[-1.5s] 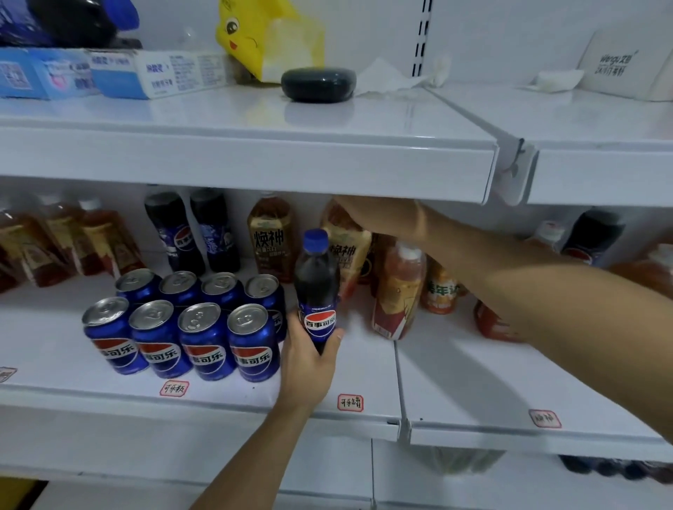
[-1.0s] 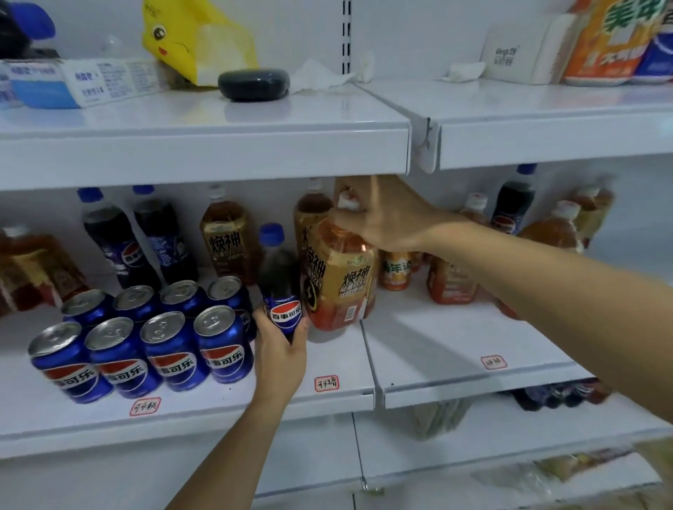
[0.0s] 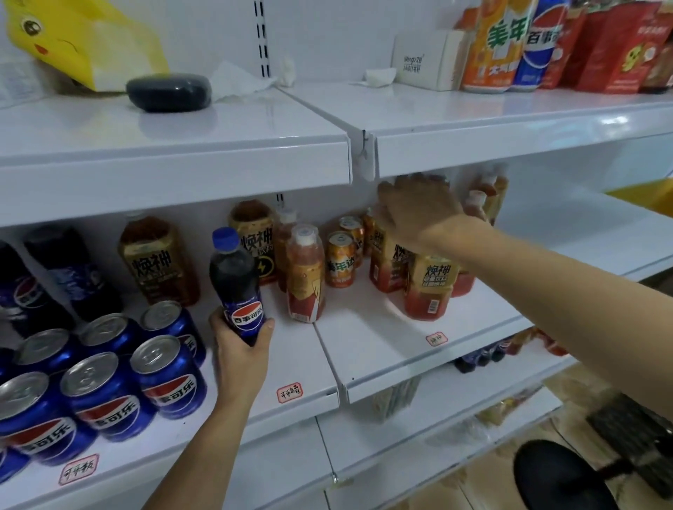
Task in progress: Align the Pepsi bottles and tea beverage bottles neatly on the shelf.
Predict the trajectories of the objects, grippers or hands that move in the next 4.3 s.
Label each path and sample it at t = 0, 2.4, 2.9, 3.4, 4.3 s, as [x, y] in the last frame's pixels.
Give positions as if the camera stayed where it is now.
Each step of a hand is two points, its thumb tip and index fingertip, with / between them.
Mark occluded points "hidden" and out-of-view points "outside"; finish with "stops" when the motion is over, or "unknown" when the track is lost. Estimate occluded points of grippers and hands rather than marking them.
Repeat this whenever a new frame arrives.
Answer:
Pepsi bottle with blue cap: [238, 286] [235, 290] [236, 287] [239, 286] [222, 286]
large tea bottle with lightning logo: [253, 240] hidden hidden [318, 225] [318, 225]
left hand: [271, 322]/[231, 304] [270, 325]/[233, 305] [269, 324]/[232, 302] [276, 330]/[236, 305] [242, 365]/[208, 328]

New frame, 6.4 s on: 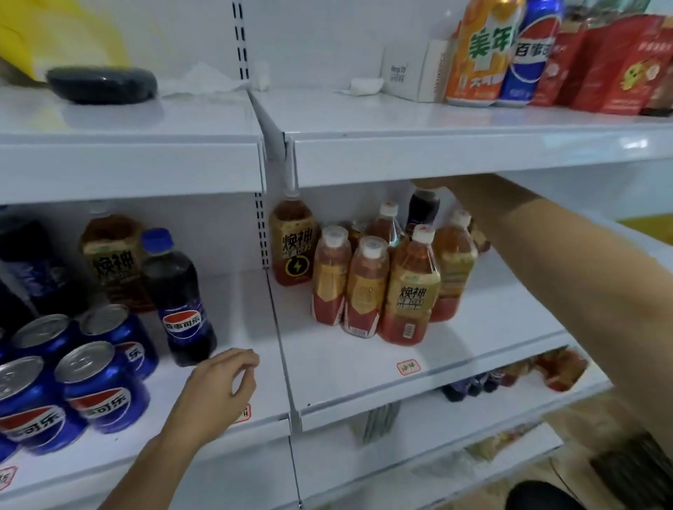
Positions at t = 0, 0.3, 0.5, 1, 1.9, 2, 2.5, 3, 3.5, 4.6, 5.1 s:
Pepsi bottle with blue cap: hidden [442, 210] [474, 221] [520, 311] [226, 297] [227, 293] [232, 289] [238, 285] [234, 285] [230, 284] [227, 308]
left hand: [247, 378]/[260, 366] [248, 380]/[258, 367] [253, 380]/[262, 368] [282, 367]/[290, 361] [214, 381]/[192, 351] [213, 377]/[190, 352] [216, 356]/[163, 328] [209, 354]/[173, 336] [210, 353]/[174, 333] [207, 353]/[173, 333] [222, 382]/[198, 371]

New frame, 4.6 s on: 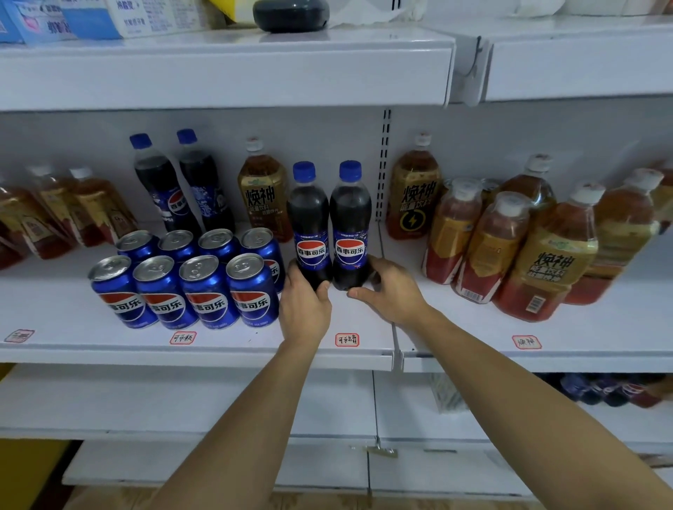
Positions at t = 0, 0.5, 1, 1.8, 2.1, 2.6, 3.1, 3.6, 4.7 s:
Pepsi bottle with blue cap: [309, 225] [308, 230] [308, 230] [308, 230] [308, 230] [308, 230] [308, 230] [308, 230] [312, 206]
Pepsi bottle with blue cap: [350, 226] [348, 246] stops
Pepsi bottle with blue cap: [204, 183] [204, 183] [204, 183] [181, 158] [188, 169] [290, 223] [341, 254] [309, 256] [310, 255]
left hand: [324, 284]/[299, 261] [337, 309]/[318, 295] [160, 258]/[166, 254] [113, 201]/[110, 161] [127, 208]/[120, 155] [206, 286]/[213, 231] [350, 311]/[314, 268] [332, 304]/[293, 275] [327, 304]/[287, 278]
right hand: [348, 292]/[359, 267] [384, 255]/[380, 246] [197, 202]/[207, 201] [183, 109]/[189, 107] [215, 134]/[201, 112] [320, 146]/[302, 142] [316, 174]/[337, 182] [274, 212]/[280, 210] [292, 193]/[292, 193]

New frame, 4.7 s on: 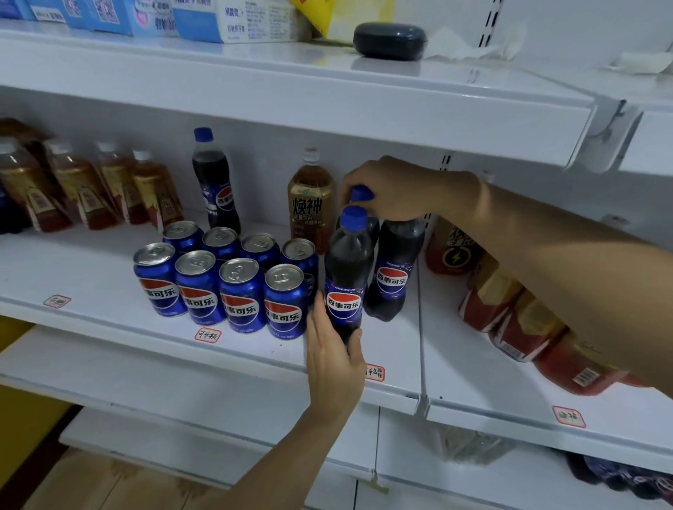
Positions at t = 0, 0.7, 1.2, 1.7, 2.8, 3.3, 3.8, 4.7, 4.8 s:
Pepsi bottle with blue cap: [395, 263] [395, 263] [395, 263] [399, 258] [397, 259] [400, 225] stops
Pepsi bottle with blue cap: [214, 182] [214, 182] [214, 182] [214, 182] [214, 182] [214, 182] [213, 187] [171, 215] [175, 235]
left hand: [357, 330]/[321, 296] [365, 331]/[330, 294] [367, 331]/[333, 289] [366, 331]/[332, 291] [368, 333]/[333, 290] [335, 353]/[325, 309] [138, 250]/[154, 231] [76, 185]/[76, 182] [69, 196]/[89, 194]
right hand: [346, 213]/[345, 212] [346, 211]/[345, 208] [387, 238]/[402, 179] [389, 256]/[396, 212] [391, 245]/[406, 197] [299, 173]/[297, 152] [190, 145]/[197, 155] [123, 123]/[139, 142] [116, 141]/[124, 164]

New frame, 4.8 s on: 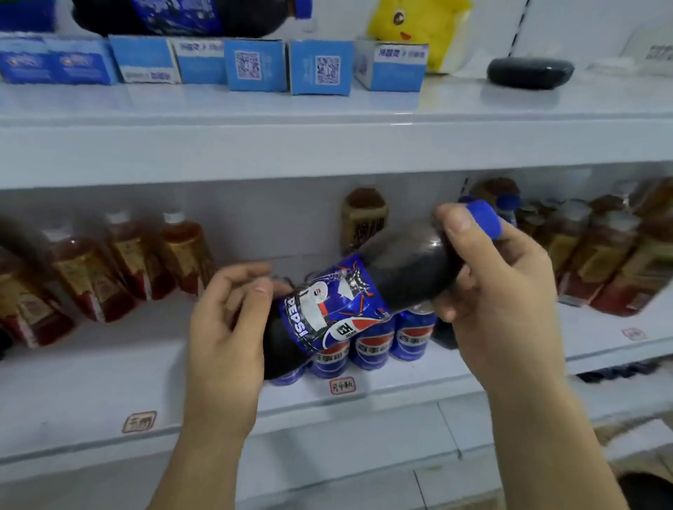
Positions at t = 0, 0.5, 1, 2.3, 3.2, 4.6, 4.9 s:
Pepsi bottle with blue cap: [481, 283] [481, 283] [481, 283] [481, 283] [465, 283] [471, 283] [474, 283]
Pepsi bottle with blue cap: [368, 291] [560, 304] [549, 286] [515, 277] [506, 278] [528, 274] [528, 274]
left hand: [266, 284]/[274, 275] [461, 319]/[485, 322] [530, 358]/[524, 344] [486, 334]/[448, 291] [477, 337]/[440, 304] stops
right hand: [439, 210]/[433, 231] outside/[640, 237] [585, 235]/[591, 239] [551, 284]/[544, 263] [507, 334]/[498, 296] [484, 307]/[469, 277] [484, 310]/[466, 277]

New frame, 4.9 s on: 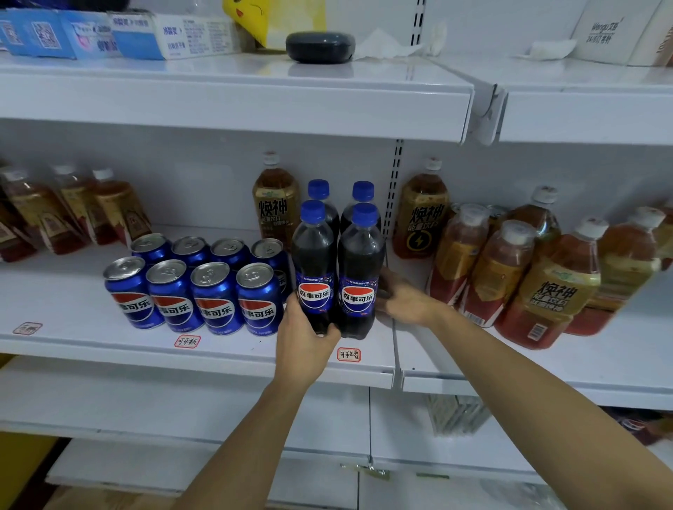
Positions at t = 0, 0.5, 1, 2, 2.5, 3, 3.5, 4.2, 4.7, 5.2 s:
Pepsi bottle with illustrated label: hidden hidden outside outside outside outside outside [260, 408] [407, 341] [457, 352]
Pepsi bottle with blue cap: hidden hidden outside outside outside outside [59, 243] [464, 359] [467, 257] [414, 242]
left hand: [336, 328]/[307, 292] [326, 338]/[306, 294] [153, 378]/[158, 334] outside outside outside outside [320, 442]/[323, 396] [434, 378]/[419, 338] [455, 379]/[435, 350]
right hand: [368, 307]/[361, 271] [407, 320]/[399, 301] [214, 332]/[212, 314] outside outside outside outside [453, 277]/[485, 306] [460, 209]/[474, 216] [418, 262]/[423, 228]

